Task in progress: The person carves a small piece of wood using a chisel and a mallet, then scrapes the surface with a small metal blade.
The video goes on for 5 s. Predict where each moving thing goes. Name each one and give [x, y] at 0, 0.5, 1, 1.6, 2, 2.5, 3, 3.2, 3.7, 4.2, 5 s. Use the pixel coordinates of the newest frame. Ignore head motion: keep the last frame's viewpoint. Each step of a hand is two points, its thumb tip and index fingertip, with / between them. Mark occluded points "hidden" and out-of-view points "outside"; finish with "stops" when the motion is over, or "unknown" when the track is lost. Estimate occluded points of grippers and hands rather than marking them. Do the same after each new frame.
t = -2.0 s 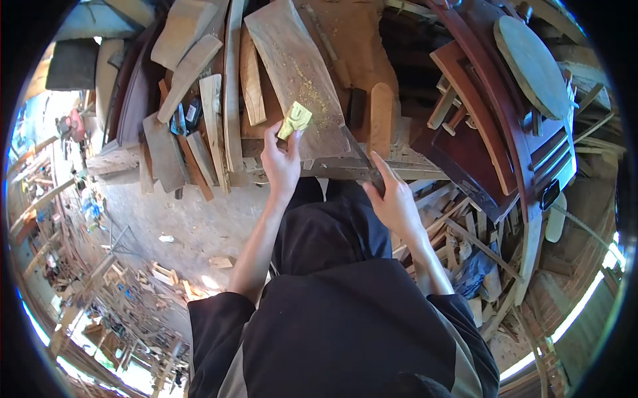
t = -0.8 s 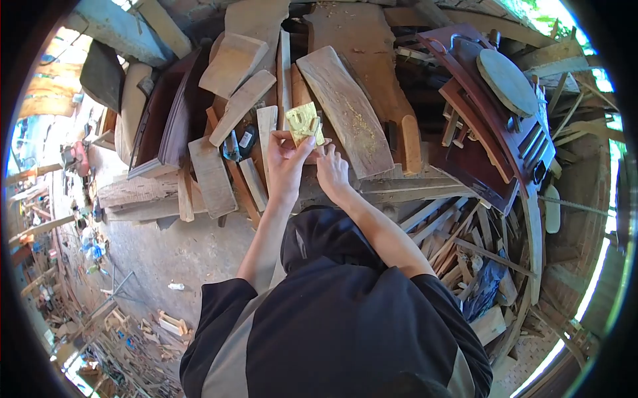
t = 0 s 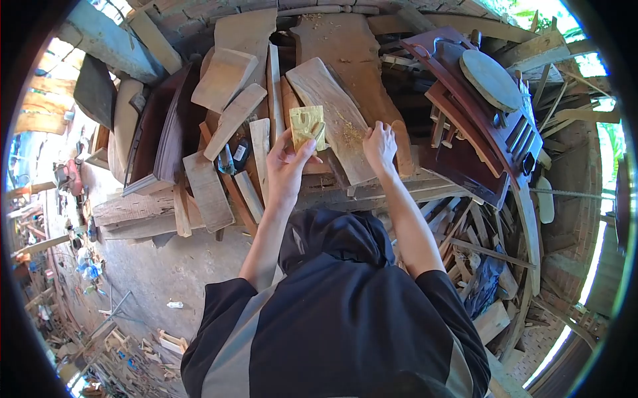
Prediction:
small yellow carved wood block: [308, 127] [313, 125] [309, 125] [331, 133] [335, 139] [350, 143] [361, 146] [365, 146] [346, 134] [326, 115] [349, 120]
small flat dark scraper blade: hidden hidden [382, 118] [374, 141] [348, 156] [362, 161] [380, 169] [383, 167] [392, 167] [395, 153] [382, 136]
left hand: [312, 141]/[303, 124] [313, 139]/[314, 124] [308, 134]/[308, 124] [311, 128]/[317, 139] [311, 128]/[313, 144] [327, 128]/[329, 144] [351, 132]/[344, 146] [353, 135]/[346, 146] [325, 116]/[322, 134] [298, 98]/[301, 122] [327, 100]/[326, 118]
right hand: [370, 129]/[377, 126] [382, 128]/[381, 129] [392, 116]/[388, 106] [365, 140]/[373, 129] [354, 161]/[352, 150] [365, 166]/[366, 159] [375, 168]/[379, 160] [374, 169]/[379, 160] [388, 166]/[392, 158] [401, 160]/[400, 154] [385, 138]/[387, 133]

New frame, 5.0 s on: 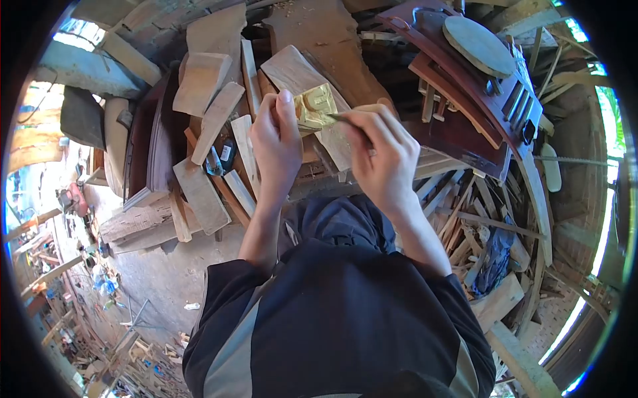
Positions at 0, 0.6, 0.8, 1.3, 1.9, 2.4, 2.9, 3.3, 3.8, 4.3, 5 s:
small yellow carved wood block: [312, 108] [303, 98] [312, 105] [324, 112] [298, 104] [298, 119] [267, 87] [303, 89] [332, 111] [340, 129] [344, 148]
small flat dark scraper blade: [345, 122] [375, 119] [382, 124] [337, 127] [361, 117] [369, 94] [388, 98] [362, 94] [364, 104] [366, 118] [391, 161]
left hand: [283, 93]/[288, 111] [259, 80]/[275, 105] [278, 87]/[292, 110] [304, 98]/[306, 115] [268, 90]/[274, 108] [275, 105]/[279, 122] [265, 102]/[279, 83] [295, 115]/[302, 92] [331, 140]/[324, 117] [341, 150]/[332, 126] [347, 165]/[331, 167]
right hand: [349, 123]/[349, 118] [369, 119]/[376, 109] [376, 122]/[382, 109] [354, 141]/[342, 125] [384, 121]/[375, 108] [381, 106]/[374, 95] [379, 101]/[372, 89] [338, 109]/[344, 88] [347, 99]/[345, 101] [350, 119]/[353, 119] [389, 158]/[390, 161]

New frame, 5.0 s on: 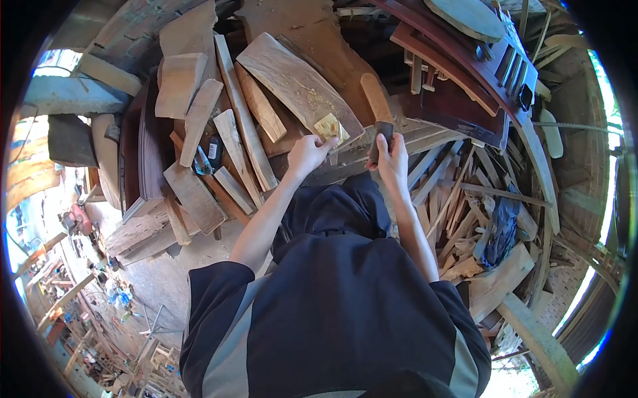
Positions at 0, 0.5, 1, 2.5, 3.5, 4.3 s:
small flat dark scraper blade: [382, 138] [345, 118] [339, 110] [346, 129] [341, 114] [340, 116]
left hand: [336, 147]/[320, 151] [329, 115]/[323, 99] [328, 115]/[324, 101] [322, 98]/[310, 79] stops
right hand: [378, 136]/[380, 138] [343, 121]/[351, 122] [339, 115]/[345, 114] [348, 130]/[355, 128] [342, 118]/[348, 119] [341, 117]/[347, 121]

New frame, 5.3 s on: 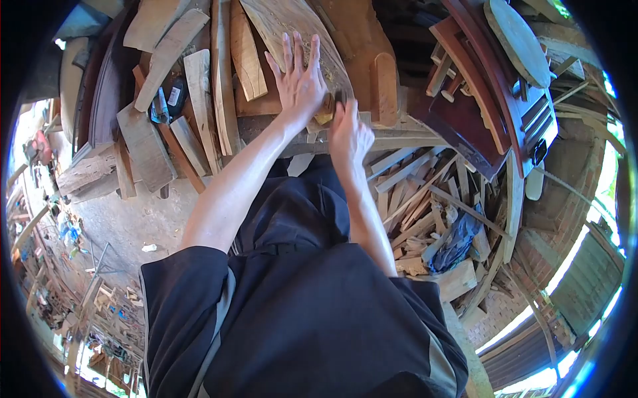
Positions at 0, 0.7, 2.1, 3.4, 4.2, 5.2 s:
small flat dark scraper blade: [340, 101] [349, 128] [339, 110] [337, 105] [339, 111] [355, 85]
right hand: [338, 107]/[345, 112] [346, 133]/[351, 141] [339, 115]/[343, 119] [337, 109]/[342, 113] [339, 117]/[344, 122] [353, 91]/[358, 98]

